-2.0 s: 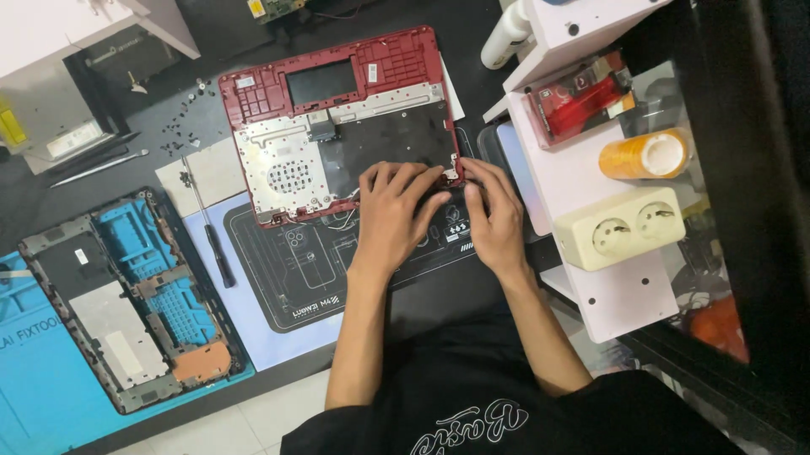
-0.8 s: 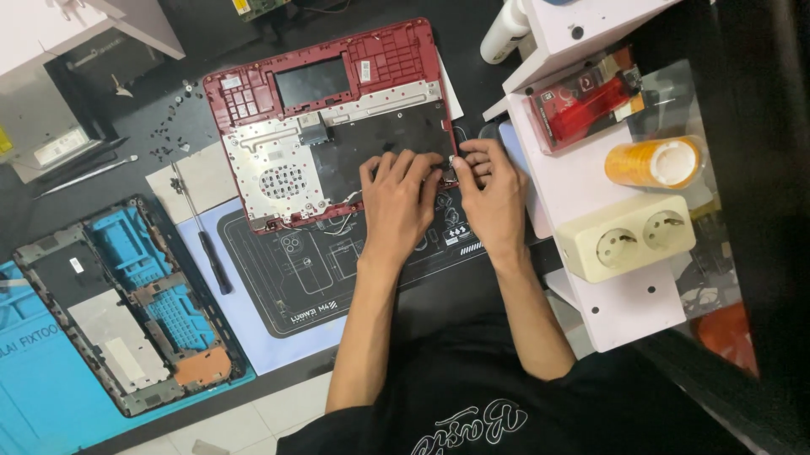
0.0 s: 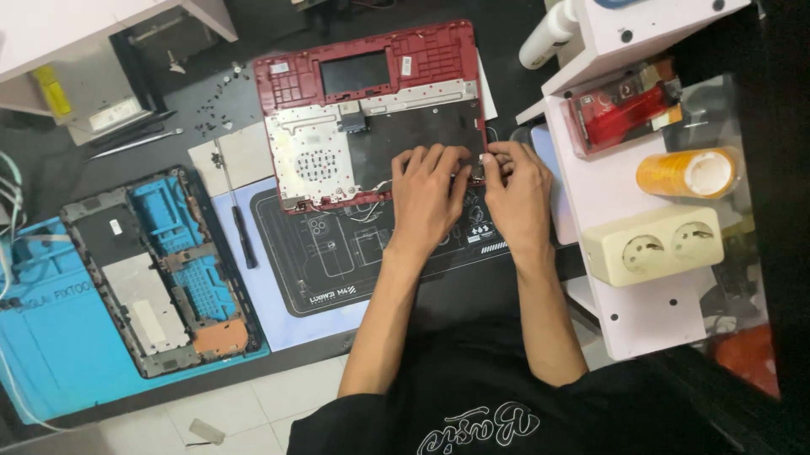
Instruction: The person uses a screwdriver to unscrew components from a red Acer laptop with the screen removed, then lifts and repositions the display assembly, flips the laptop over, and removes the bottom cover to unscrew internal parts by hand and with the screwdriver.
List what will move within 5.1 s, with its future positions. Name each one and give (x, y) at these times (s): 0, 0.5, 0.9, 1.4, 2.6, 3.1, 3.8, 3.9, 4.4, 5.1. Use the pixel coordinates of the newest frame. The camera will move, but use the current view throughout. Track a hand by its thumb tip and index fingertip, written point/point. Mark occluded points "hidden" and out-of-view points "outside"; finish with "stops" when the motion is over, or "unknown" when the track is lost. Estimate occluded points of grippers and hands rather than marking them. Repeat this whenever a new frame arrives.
red laptop top case: (375, 118) (374, 126) (368, 132) (360, 161) (362, 255) (355, 194) (361, 140) stops
left hand: (467, 169)/(467, 156) (292, 187)/(264, 169) (263, 180)/(259, 169) (317, 273)/(297, 256) (220, 272)/(247, 238) (252, 278)/(256, 248) (277, 225)/(272, 214) (276, 222)/(269, 212) (276, 215)/(270, 204) (281, 215)/(269, 201)
right hand: (487, 156)/(491, 149) (475, 163)/(488, 145) (478, 158)/(483, 140) (454, 199)/(459, 142) (489, 155)/(413, 176) (462, 175)/(452, 143) (457, 99)/(461, 63) (454, 99)/(460, 63) (451, 100)/(460, 71) (456, 107)/(459, 78)

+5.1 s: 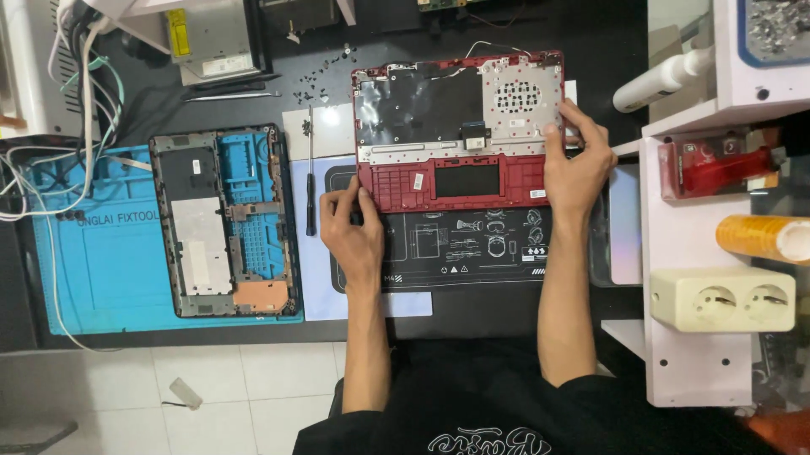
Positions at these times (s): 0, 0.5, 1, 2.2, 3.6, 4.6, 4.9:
red laptop top case: (458, 135) (462, 135) (459, 135) (483, 124) stops
dark-handled screwdriver: (310, 174) (310, 174) (308, 179) outside outside outside outside
left hand: (361, 191)/(354, 176) (360, 193)/(355, 178) (311, 192)/(300, 189) (433, 41)/(432, 12) (454, 41)/(450, 17) (435, 32)/(428, 24) (454, 31)/(449, 11)
right hand: (551, 129)/(564, 103) (556, 127)/(561, 106) (553, 127)/(558, 105) (541, 60)/(547, 39) (570, 45)/(574, 30) (571, 40)/(583, 32) (566, 40)/(577, 30)

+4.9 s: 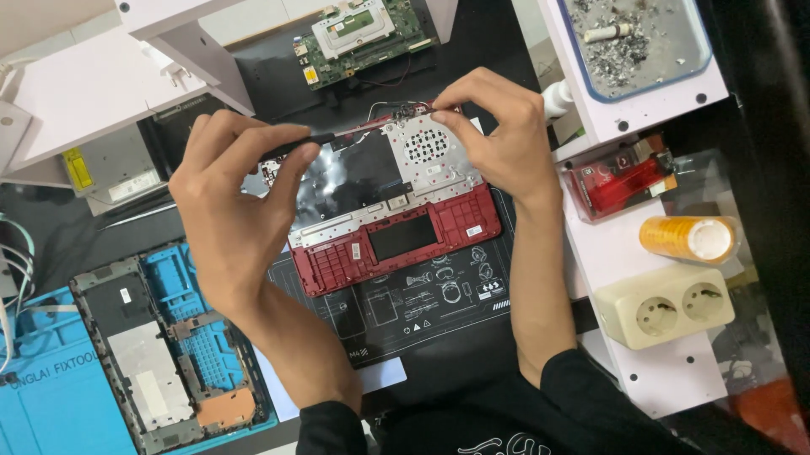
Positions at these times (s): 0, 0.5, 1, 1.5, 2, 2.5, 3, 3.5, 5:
dark-handled screwdriver: (334, 135) (363, 91) (394, 85) (419, 87) hidden hidden hidden hidden hidden
left hand: (318, 145)/(303, 133) (327, 83)/(316, 73) (382, 68)/(371, 66) (407, 71)/(395, 73) (455, 73)/(461, 51) (457, 62)/(463, 47) (439, 59)/(435, 54) (463, 78)/(463, 71) (451, 76)/(451, 72)
right hand: (440, 112)/(445, 104) (449, 90)/(449, 81) (455, 101)/(456, 70) (452, 101)/(453, 82) (454, 105)/(453, 89) stops

